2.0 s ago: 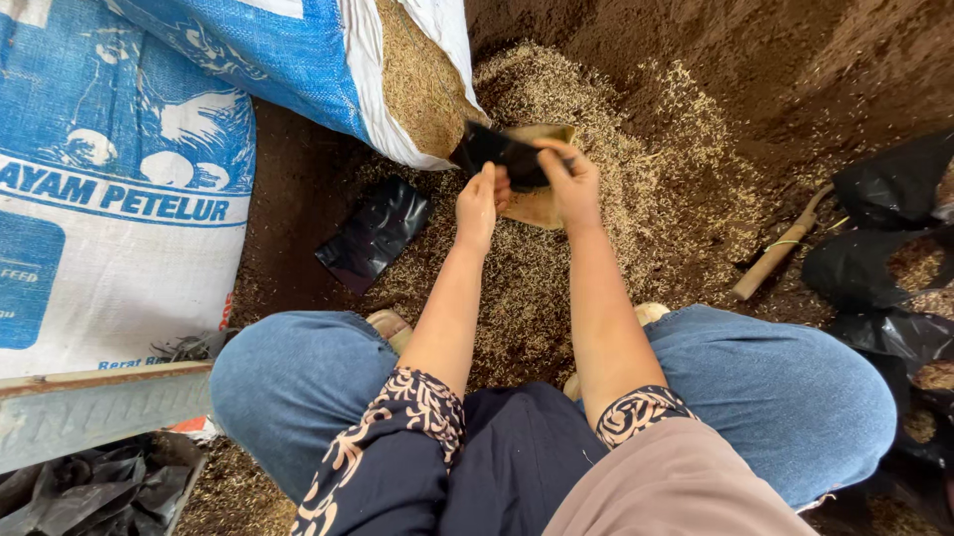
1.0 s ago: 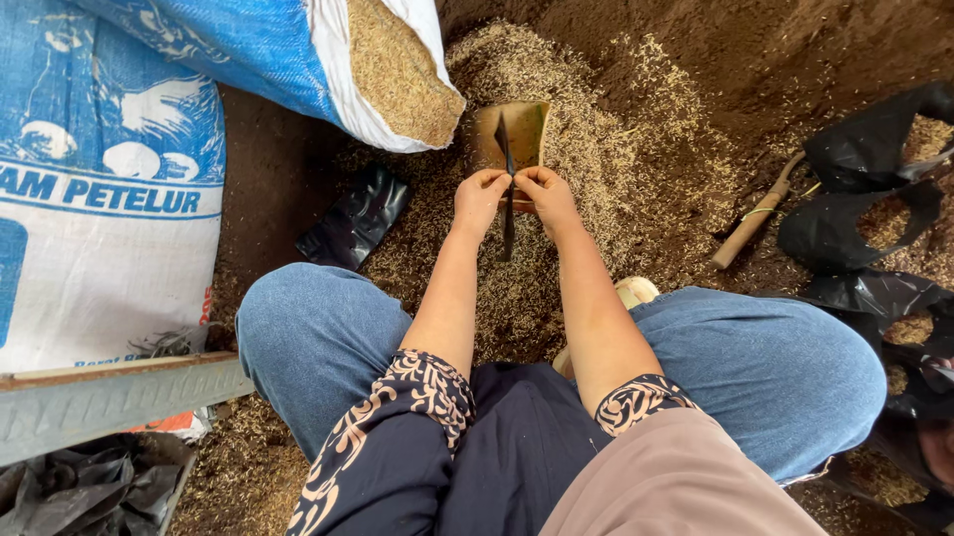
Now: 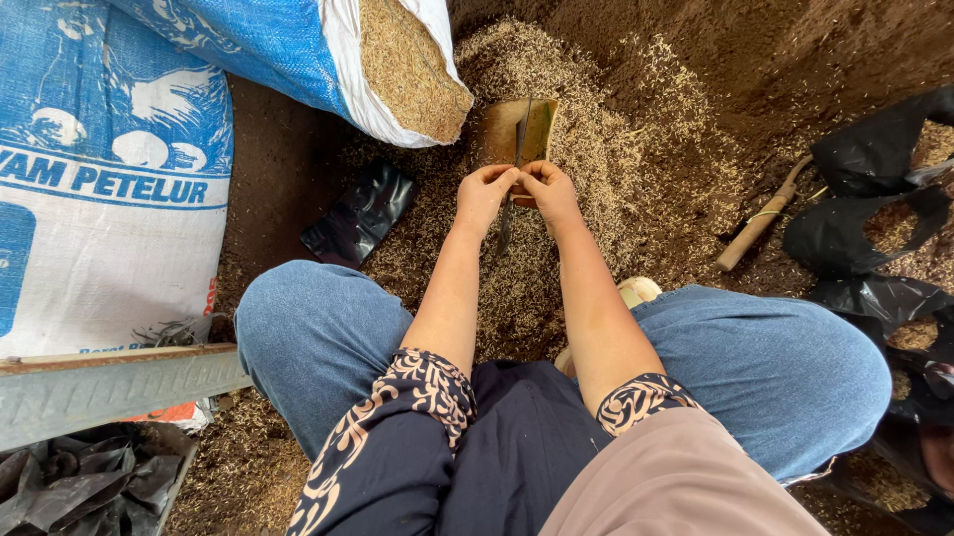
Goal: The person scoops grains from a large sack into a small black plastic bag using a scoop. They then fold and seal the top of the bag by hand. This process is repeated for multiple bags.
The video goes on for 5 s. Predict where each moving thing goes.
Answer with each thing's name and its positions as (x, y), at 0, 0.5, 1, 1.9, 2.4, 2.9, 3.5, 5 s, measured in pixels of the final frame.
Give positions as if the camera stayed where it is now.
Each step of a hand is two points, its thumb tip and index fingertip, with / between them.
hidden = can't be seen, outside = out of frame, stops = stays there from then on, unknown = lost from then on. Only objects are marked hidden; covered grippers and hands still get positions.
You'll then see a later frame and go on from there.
small black plastic bag: (514, 176) (513, 175) (515, 169) (522, 178) (529, 147) (507, 130) (508, 180) (501, 152)
left hand: (515, 172)/(513, 170) (506, 168)/(510, 170) (498, 176)/(497, 176) (508, 166)/(502, 162) (519, 199)/(510, 197) (498, 186)/(491, 187) (464, 154)/(485, 155) (500, 167)/(500, 160)
right hand: (521, 172)/(521, 175) (521, 167)/(520, 173) (528, 169)/(527, 176) (532, 163)/(539, 159) (537, 162)/(551, 168) (539, 183)/(546, 183) (525, 170)/(517, 159) (509, 169)/(504, 164)

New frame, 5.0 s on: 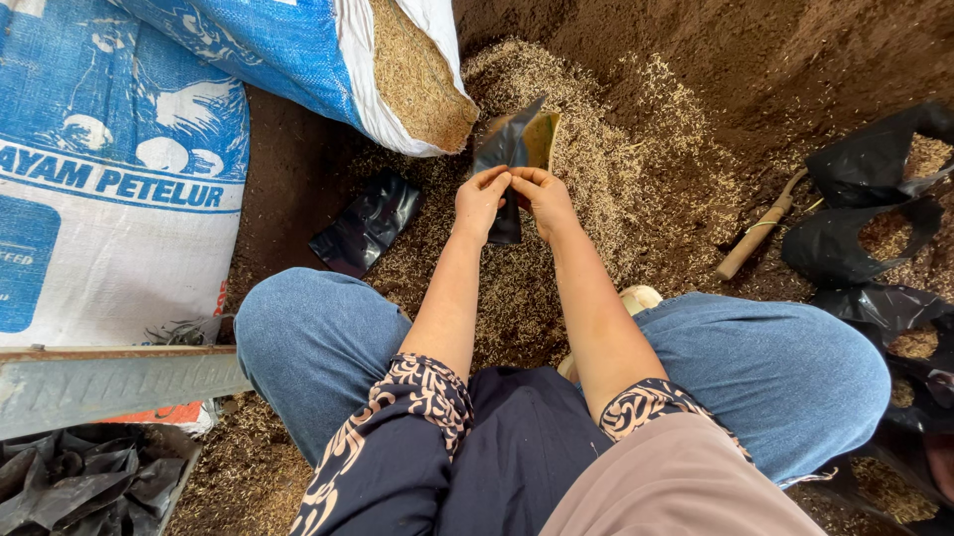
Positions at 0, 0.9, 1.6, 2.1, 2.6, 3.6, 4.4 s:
small black plastic bag: (507, 161) (505, 158) (515, 214) (506, 212) (504, 208) (514, 198) (518, 186)
left hand: (506, 175)/(506, 169) (515, 179)/(513, 173) (501, 181)/(501, 177) (495, 168)/(493, 165) (497, 177)/(499, 182) (505, 183)/(507, 184) (496, 177)/(488, 178)
right hand: (515, 177)/(510, 173) (528, 167)/(522, 175) (517, 176)/(517, 174) (500, 193)/(505, 191) (510, 187)/(504, 185) (529, 178)/(532, 181) (539, 182)/(542, 175)

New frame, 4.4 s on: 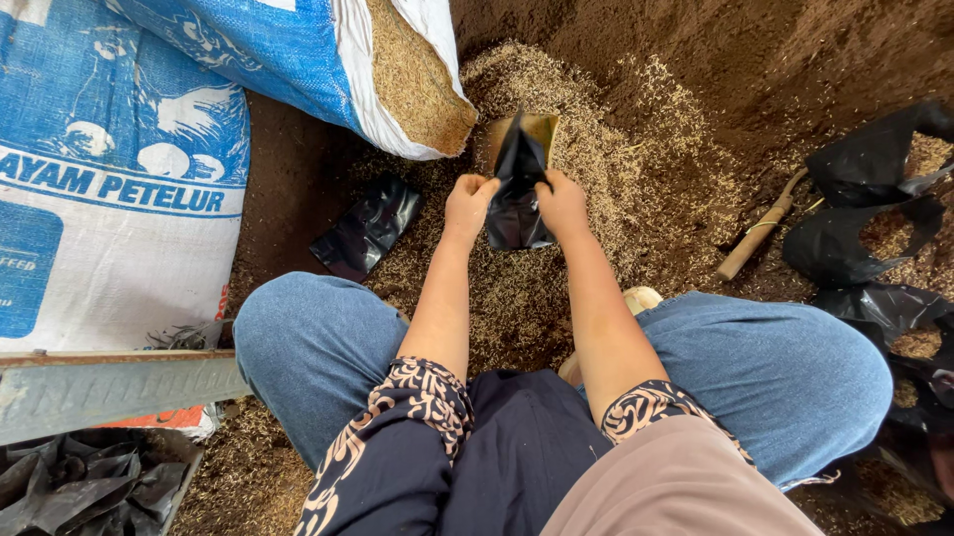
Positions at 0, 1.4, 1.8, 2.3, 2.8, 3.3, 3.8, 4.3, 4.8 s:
small black plastic bag: (517, 191) (542, 189) (542, 187) (510, 186) (520, 172) (510, 178) (504, 190) (513, 199) (517, 189)
left hand: (495, 181)/(488, 182) (531, 218)/(507, 174) (529, 205)/(522, 186) (497, 174)/(485, 174) (457, 187)/(443, 180) (492, 188)/(483, 187) (470, 194)/(467, 193) (473, 199)/(458, 187) (472, 193)/(470, 181)
right hand: (538, 186)/(540, 179) (575, 166)/(568, 178) (567, 182)/(563, 190) (514, 179)/(527, 155) (589, 183)/(587, 165) (516, 184)/(554, 166) (527, 200)/(538, 183) (551, 196)/(557, 180) (497, 198)/(493, 187)

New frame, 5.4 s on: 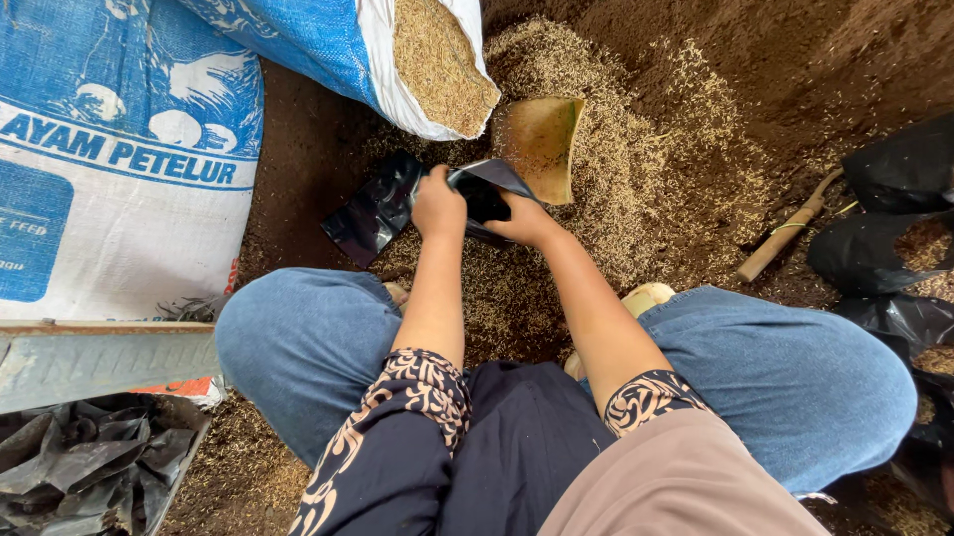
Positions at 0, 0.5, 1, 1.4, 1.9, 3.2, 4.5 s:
small black plastic bag: (486, 197) (444, 192) (450, 196) (458, 193) (463, 197) (549, 172) (542, 196)
curved yellowish scoop: (538, 149) (538, 149) (627, 110) (636, 154) (558, 149) (592, 140) (641, 115)
left hand: (450, 188)/(443, 168) (442, 186)/(402, 158) (439, 179)/(418, 164) (441, 167)/(424, 163) (447, 166)/(434, 160) (543, 181)/(547, 167) (471, 158)/(456, 158)
right hand: (489, 224)/(488, 186) (560, 150)/(589, 129) (646, 159)/(686, 123) (656, 200)/(690, 165) (566, 188)/(587, 178) (610, 154)/(638, 152) (655, 148)/(696, 120)

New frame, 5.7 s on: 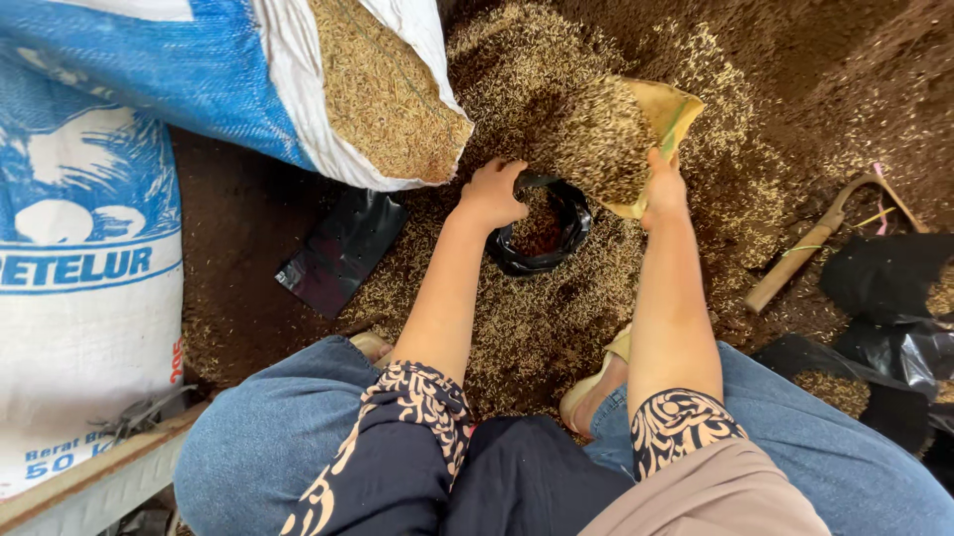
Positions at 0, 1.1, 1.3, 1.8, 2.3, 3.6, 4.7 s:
small black plastic bag: (538, 223) (509, 205) (495, 211) (498, 211) (519, 167) (538, 184) (548, 182)
curved yellowish scoop: (644, 143) (515, 176) (527, 173) (658, 182) stops
left hand: (526, 209)/(524, 159) (471, 195)/(472, 193) (439, 206)/(442, 205) (444, 215)/(444, 219) (453, 190)/(452, 190) (495, 186)/(489, 195) (529, 226)/(525, 226)
right hand: (651, 153)/(666, 144) (493, 216)/(551, 156) (517, 216)/(570, 150) (548, 191)/(587, 185) (575, 180)/(581, 175) (515, 204)/(510, 201) (520, 193)/(519, 200)

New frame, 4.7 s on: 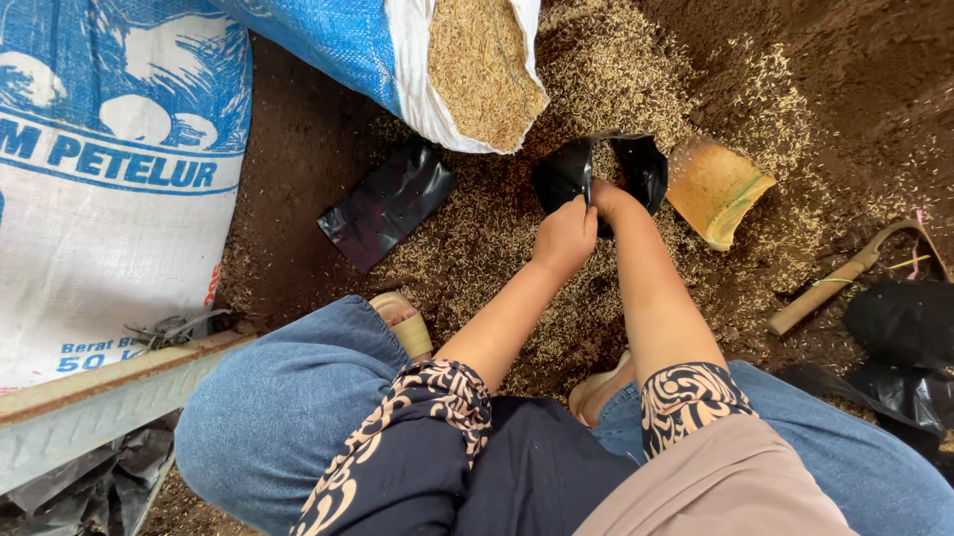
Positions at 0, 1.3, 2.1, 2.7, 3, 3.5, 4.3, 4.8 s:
small black plastic bag: (599, 176) (583, 190) (607, 195) (615, 197) (617, 184) (607, 185) (601, 198) (601, 198)
curved yellowish scoop: (715, 191) (715, 191) (715, 191) (715, 191) (715, 191) (715, 191) (730, 196) (702, 147)
left hand: (592, 211)/(586, 211) (565, 227)/(552, 232) (614, 222)/(615, 221) (592, 179)/(587, 177) (584, 156)/(573, 154) (566, 199)/(551, 204) (504, 174)/(473, 165) (539, 114)/(526, 113)
right hand: (574, 181)/(569, 189) (628, 159)/(633, 140) (590, 217)/(591, 203) (580, 191)/(583, 179) (573, 185)/(567, 173) (659, 164)/(660, 162) (742, 216)/(780, 228) (725, 184)/(748, 145)

